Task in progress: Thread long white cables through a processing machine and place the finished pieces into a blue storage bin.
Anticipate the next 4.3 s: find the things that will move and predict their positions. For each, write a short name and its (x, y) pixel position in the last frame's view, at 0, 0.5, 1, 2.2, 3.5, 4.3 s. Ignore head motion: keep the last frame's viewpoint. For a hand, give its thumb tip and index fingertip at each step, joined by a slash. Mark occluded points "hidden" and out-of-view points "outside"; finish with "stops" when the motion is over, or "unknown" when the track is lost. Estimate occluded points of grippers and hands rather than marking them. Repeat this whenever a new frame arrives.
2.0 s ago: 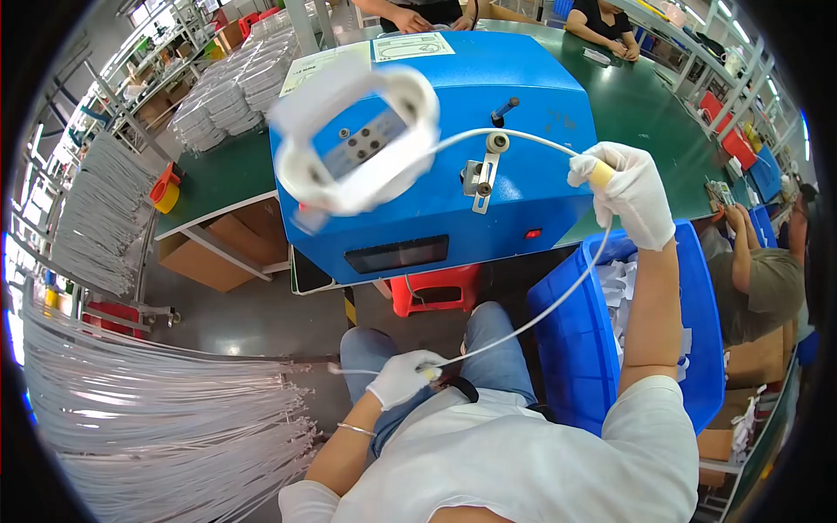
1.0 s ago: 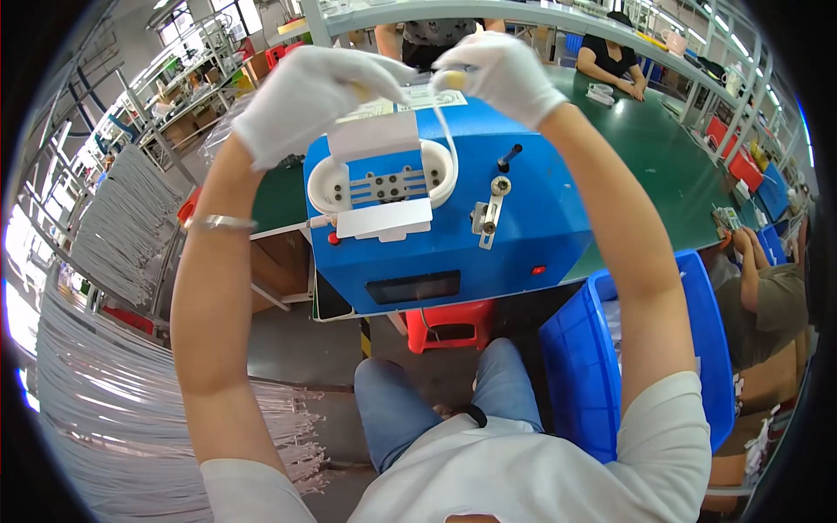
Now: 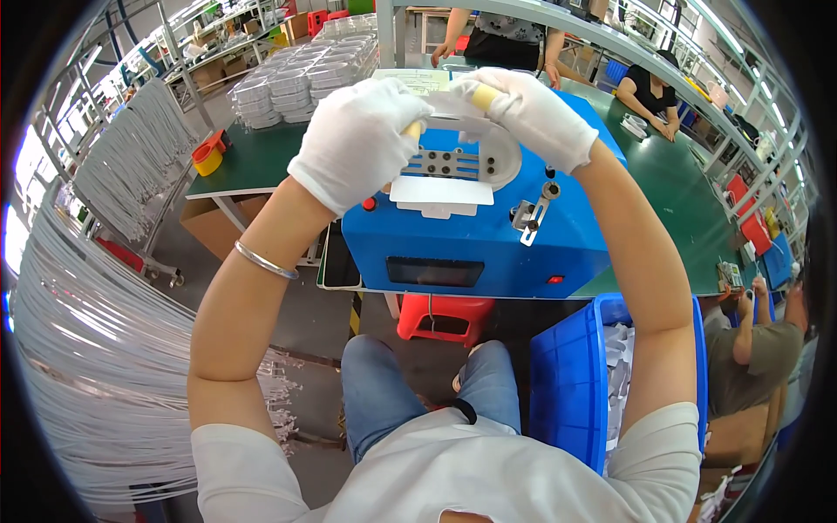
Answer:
white cable: (504, 163) (503, 168) (482, 172) (486, 163) (662, 245) (662, 245)
white cardboard cable holder: (442, 177) (446, 177) (449, 178) (455, 175) (670, 240) (670, 240)
left hand: (414, 124)/(419, 114) (413, 127)/(420, 104) (414, 123)/(419, 101) (407, 112)/(407, 88) (380, 280)/(373, 229) (558, 320)/(557, 304)
right hand: (466, 113)/(457, 98) (466, 110)/(448, 99) (459, 110)/(450, 102) (449, 120)/(456, 116) (666, 288)/(668, 283) (657, 263)/(642, 262)

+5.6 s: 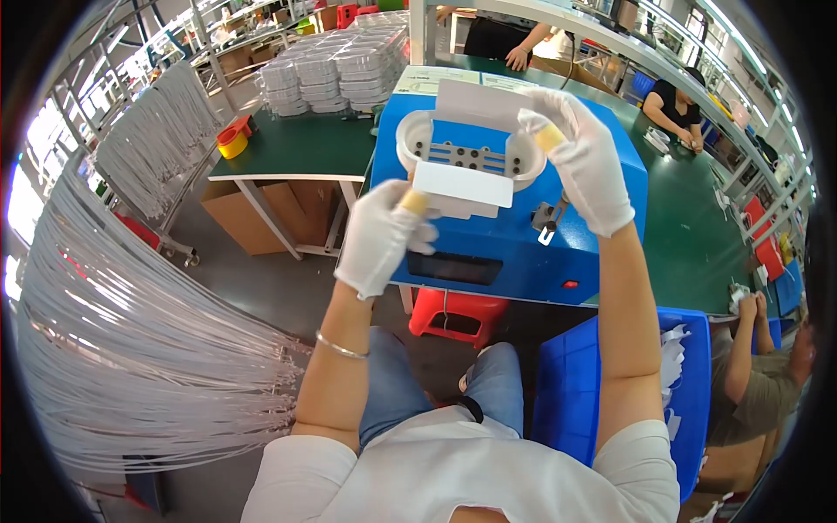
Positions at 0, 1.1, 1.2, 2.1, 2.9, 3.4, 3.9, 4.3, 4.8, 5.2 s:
white cable: hidden (116, 207) (325, 194) (617, 283) (598, 315) (602, 354) (603, 343) (617, 325) (612, 331) (615, 290)
left hand: (422, 188)/(429, 195) (194, 259)/(215, 251) (450, 343)/(459, 339) (416, 272)/(430, 308) (391, 151)/(396, 158) (404, 162)/(393, 154) (280, 459)/(276, 449) (352, 391)/(341, 374) (311, 498)/(298, 489) (367, 412)/(371, 427)
right hand: (534, 126)/(523, 99) (533, 181)/(518, 137) (434, 215)/(409, 167) (689, 274)/(692, 248) (631, 247)/(622, 264) (681, 207)/(675, 217) (660, 181)/(658, 197) (670, 193)/(668, 213) (667, 199)/(666, 223) (676, 213)/(675, 236)

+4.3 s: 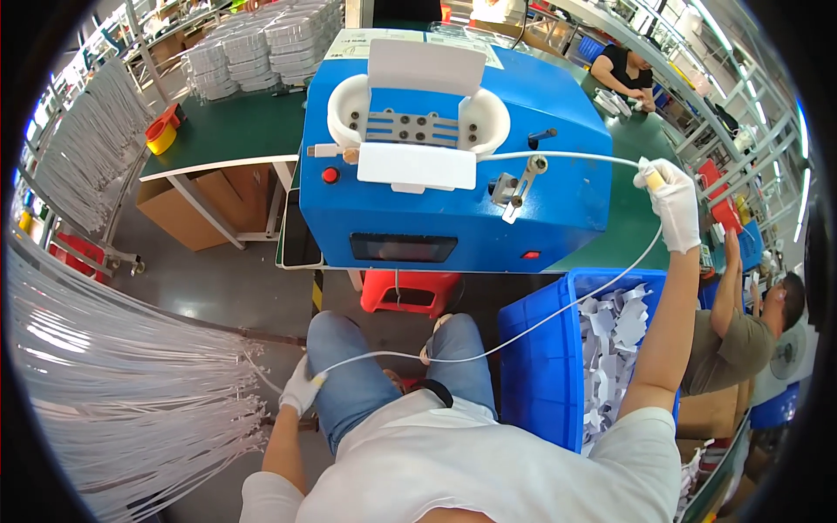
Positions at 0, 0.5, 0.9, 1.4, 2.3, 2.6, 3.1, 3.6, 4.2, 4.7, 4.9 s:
white cable: (588, 295) (582, 299) (587, 268) (636, 241) (551, 159) (472, 179) (508, 132) (484, 143) (508, 136) (492, 144) (493, 144)
left hand: (321, 384)/(307, 367) (306, 496)/(292, 489) (342, 416)/(348, 429) (470, 394)/(469, 407) (504, 358)/(520, 321) (452, 285)/(466, 261) (461, 27)/(491, 32) (344, 64)/(360, 55) (402, 76)/(407, 68) (399, 89)/(402, 52) (401, 78)/(408, 37)
right hand: (643, 162)/(640, 182) (639, 167)/(637, 192) (649, 181)/(648, 205) (625, 184)/(626, 202) (591, 172)/(580, 202) (585, 180)/(579, 195) (526, 38)/(521, 31) (484, 96)/(472, 74) (457, 82)/(459, 69) (450, 83)/(444, 73) (457, 82)/(439, 65)

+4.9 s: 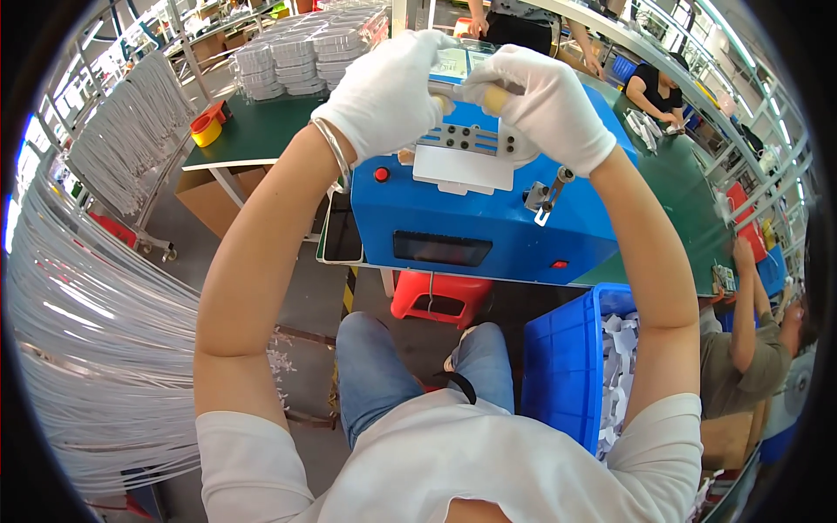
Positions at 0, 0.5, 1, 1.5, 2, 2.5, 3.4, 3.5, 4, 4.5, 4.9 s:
white cardboard cable holder: (464, 152) (465, 153) (465, 151) (463, 145) (513, 118) (654, 246) stops
white cable: (517, 153) (519, 153) (525, 150) (524, 149) (510, 94) (649, 253) stops
white cardboard cable holder: hidden hidden hidden hidden hidden hidden (588, 360) (547, 378) (481, 394) (478, 386) (471, 369)
left hand: (441, 95)/(446, 59) (444, 104)/(447, 75) (438, 98)/(440, 76) (382, 132)/(385, 95) (515, 282)/(473, 130) (422, 268)/(414, 218) (512, 303)/(518, 295) (512, 318)/(520, 303) (437, 386)/(435, 394) (446, 374)/(452, 362) (447, 371)/(449, 360)
right hand: (488, 100)/(473, 85) (491, 96)/(472, 77) (466, 92)/(468, 91) (481, 107)/(471, 93) (574, 114)/(558, 83) (659, 289)/(659, 283) (607, 332)/(609, 321) (549, 344)/(544, 333) (524, 381)/(508, 366) (525, 413)/(515, 406) (501, 367)/(498, 365)

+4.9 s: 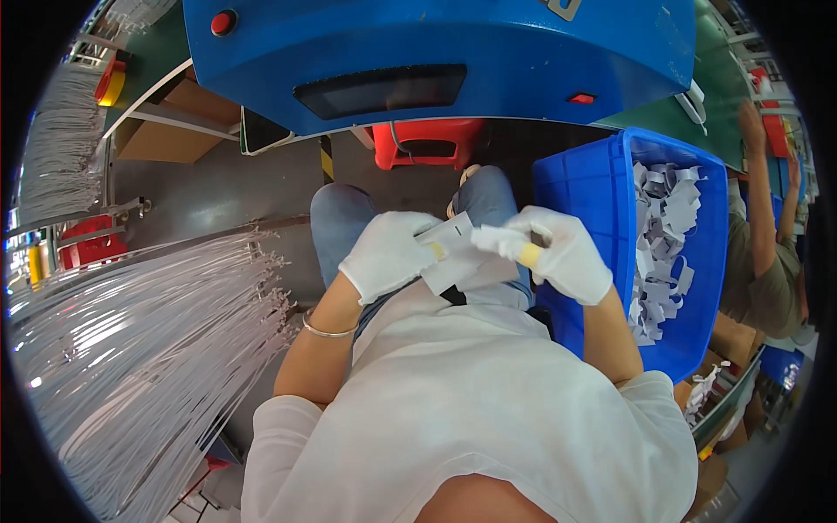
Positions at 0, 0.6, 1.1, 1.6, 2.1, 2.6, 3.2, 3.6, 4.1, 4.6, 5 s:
white cardboard cable holder: (464, 255) (460, 238) (456, 177) (437, 203) hidden hidden outside stops
white cable: hidden hidden hidden hidden hidden hidden (51, 295) (47, 308) (190, 128) hidden (658, 292)
left hand: (435, 255)/(437, 237) (440, 245)/(439, 231) (439, 234)/(451, 206) (314, 183)/(299, 110) unknown
right hand: (505, 251)/(501, 247) (480, 224)/(480, 223) (521, 180)/(524, 154) (601, 149)/(582, 91) unknown

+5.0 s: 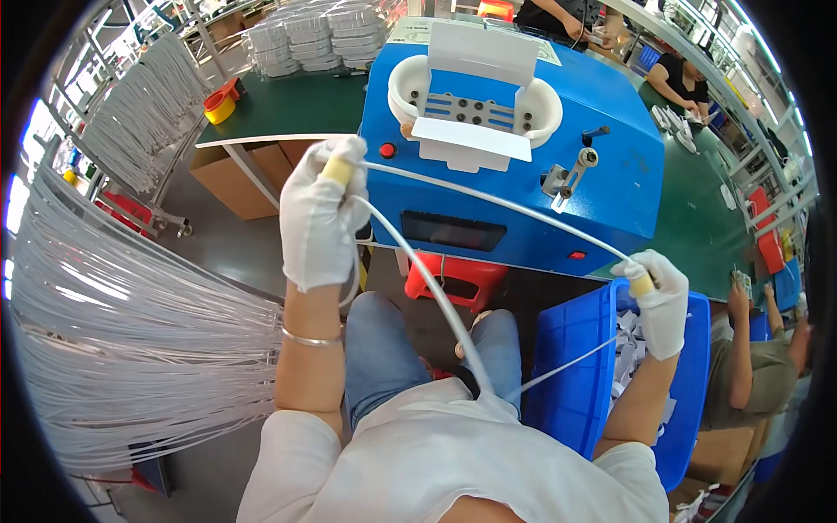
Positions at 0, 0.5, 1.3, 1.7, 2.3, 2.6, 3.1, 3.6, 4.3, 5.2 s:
white cable: (602, 346) (596, 287) (648, 293) (672, 302) (653, 205) (633, 178) (510, 181) (448, 149) (394, 209) (433, 206)
left hand: (358, 144)/(371, 148) (389, 106)/(386, 111) (362, 236)/(378, 215) (470, 341)/(478, 329) (488, 375)/(501, 353) (468, 377)/(482, 351) (485, 388)/(500, 373) (465, 330)/(479, 309) (326, 72)/(343, 62) (315, 87)/(329, 80)
right hand: (628, 262)/(622, 271) (662, 231)/(652, 236) (685, 166)/(679, 173) (691, 195)/(685, 207) (652, 203)/(651, 225) (661, 210)/(651, 245) (591, 252)/(585, 272) (566, 262)/(562, 273) (490, 280)/(487, 270) (545, 281)/(519, 247)

